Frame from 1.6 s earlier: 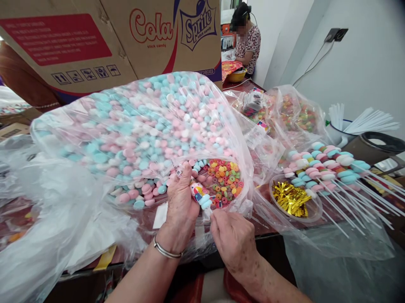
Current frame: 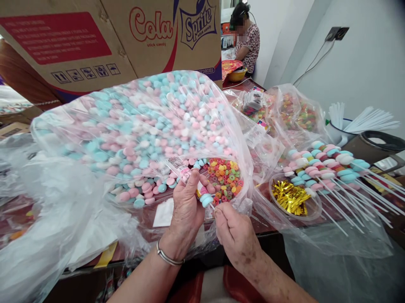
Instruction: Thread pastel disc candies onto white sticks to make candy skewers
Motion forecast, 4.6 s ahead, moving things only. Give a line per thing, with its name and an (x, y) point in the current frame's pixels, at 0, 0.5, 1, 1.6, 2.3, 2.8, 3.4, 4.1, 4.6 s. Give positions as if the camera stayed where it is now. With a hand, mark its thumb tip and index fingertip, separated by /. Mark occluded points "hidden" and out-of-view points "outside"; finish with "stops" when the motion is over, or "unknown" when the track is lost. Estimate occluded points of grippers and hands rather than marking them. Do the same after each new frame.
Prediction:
candy skewer in printed wrapper: (198, 189) (197, 189) (198, 184) (196, 182) (198, 168) (211, 168) (195, 187) hidden hidden
left hand: (201, 170)/(202, 176) (188, 166)/(194, 173) (207, 176)/(211, 183) (208, 179)/(210, 181) (218, 186)/(225, 199) (224, 191)/(224, 210) (225, 217)/(237, 222) (217, 213)/(228, 210) (228, 206)/(221, 222)
right hand: (218, 211)/(213, 221) (218, 212)/(214, 224) (214, 206)/(214, 220) (213, 204)/(213, 219) (217, 204)/(206, 195) (224, 199)/(220, 201) (223, 195)/(218, 202) (225, 202)/(232, 215) (232, 211)/(229, 212)

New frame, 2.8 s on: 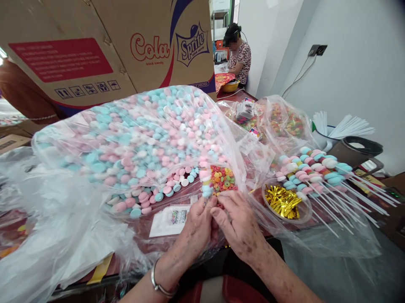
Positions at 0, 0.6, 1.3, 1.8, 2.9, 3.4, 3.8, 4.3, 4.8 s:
candy skewer in printed wrapper: (206, 176) (190, 194) hidden hidden (217, 221) (228, 231) (223, 221) (238, 216) (229, 211)
gold twist tie: hidden hidden hidden hidden (286, 183) (239, 187) (238, 199) (250, 192) (234, 184)
left hand: (218, 198)/(219, 216) (217, 222)/(229, 227) (212, 220)/(223, 217) (222, 212)/(215, 228) (230, 200)/(222, 203) (240, 209)/(235, 214) (234, 195)/(228, 199) (250, 195)/(245, 198) (240, 189)/(231, 192)
right hand: (218, 205)/(214, 208) (218, 202)/(213, 209) (219, 209)/(226, 222) (225, 217)/(224, 218) (296, 185)/(290, 189) (252, 193)/(249, 186) (247, 203)/(242, 203) (264, 201)/(255, 203) (294, 193)/(285, 191)

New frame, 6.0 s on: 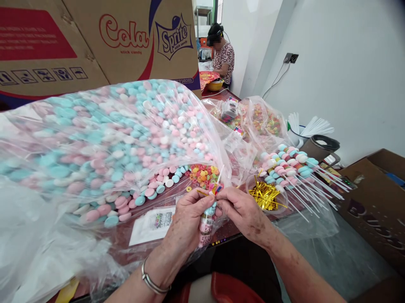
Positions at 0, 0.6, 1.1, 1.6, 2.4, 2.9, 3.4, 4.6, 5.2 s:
candy skewer in printed wrapper: (206, 224) (190, 226) hidden hidden (202, 194) (84, 265) hidden hidden hidden
clear printed candy wrapper: hidden hidden hidden hidden hidden (168, 223) (165, 226) (190, 213) (206, 211)
left hand: (219, 197)/(215, 199) (215, 219)/(215, 217) (211, 211)/(215, 215) (205, 196)/(214, 199) (178, 188)/(197, 223) (122, 262)/(110, 236) unknown
right hand: (220, 200)/(216, 208) (217, 218)/(211, 217) (214, 208)/(213, 209) (216, 196)/(212, 198) (211, 196)/(204, 204) (176, 241)/(175, 251) (196, 223)/(195, 233) (201, 201)/(198, 205) (217, 200)/(225, 217)

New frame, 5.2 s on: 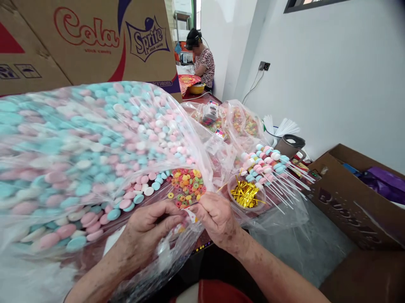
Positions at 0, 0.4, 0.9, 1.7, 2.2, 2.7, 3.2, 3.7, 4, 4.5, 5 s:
pastel candy skewer: hidden hidden hidden (209, 203) (205, 212) (193, 228) (196, 242) (184, 243) (182, 240) (173, 246) (169, 249)
clear printed candy wrapper: (186, 219) (181, 220) (186, 218) (168, 225) (170, 227) (174, 240) (180, 250) (175, 249) (165, 248) (165, 247) (168, 250)
left hand: (182, 215)/(179, 225) (182, 215)/(179, 229) (185, 214)/(179, 231) (168, 218)/(162, 234) (170, 220)/(162, 239) (176, 247)/(178, 249) (197, 271)/(195, 254) (194, 271)/(197, 219) (176, 275)/(172, 254) (174, 258)/(171, 249) (178, 270)/(183, 243)
right hand: (196, 206)/(205, 222) (208, 200)/(207, 211) (271, 179)/(269, 184) (249, 205)/(236, 200) (247, 210)/(234, 206) (233, 208)/(225, 211) (231, 212)/(238, 226) (218, 224)/(224, 237) (221, 220)/(226, 233) (210, 233)/(220, 244) (202, 230)/(210, 242)

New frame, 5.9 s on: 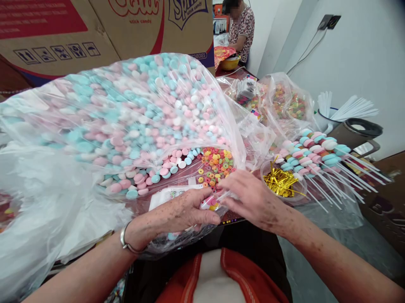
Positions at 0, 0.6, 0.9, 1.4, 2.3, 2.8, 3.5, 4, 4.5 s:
pastel candy skewer: (204, 204) (215, 192) (207, 218) (198, 231) (212, 213) (219, 205) (221, 218) (218, 216) (201, 215)
clear printed candy wrapper: (205, 204) (215, 193) (206, 219) (198, 231) (212, 213) (219, 205) (221, 216) (218, 216) (201, 215)
left hand: (223, 219)/(219, 211) (216, 180)/(213, 195) (220, 189)/(214, 200) (221, 205)/(222, 221) (224, 205)/(229, 211) (233, 193)/(226, 202) (237, 189)/(229, 194) (233, 185)/(224, 190) (225, 211)/(228, 209)
right hand: (224, 197)/(221, 195) (210, 198)/(215, 195) (219, 192)/(217, 190) (227, 197)/(220, 202) (238, 201)/(239, 208) unknown

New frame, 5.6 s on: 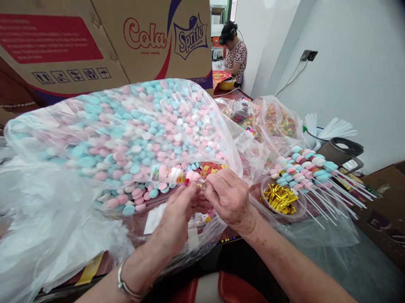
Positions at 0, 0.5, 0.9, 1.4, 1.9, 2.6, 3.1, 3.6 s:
pastel candy skewer: (175, 175) (194, 213) (192, 187) hidden hidden hidden hidden hidden
clear printed candy wrapper: (175, 175) (194, 213) (192, 187) hidden hidden hidden hidden hidden
clear printed candy wrapper: (178, 212) (178, 212) (178, 212) (178, 212) (177, 216) (191, 211) (194, 201) (202, 211)
left hand: (201, 191)/(206, 195) (185, 191)/(186, 205) (158, 184)/(181, 224) unknown
right hand: (214, 180)/(207, 186) (201, 187)/(197, 189) (197, 189)/(191, 196) (173, 244)/(169, 253) (208, 212)/(200, 214) (218, 202)/(210, 202) (212, 195)/(210, 189) (219, 197)/(221, 209)

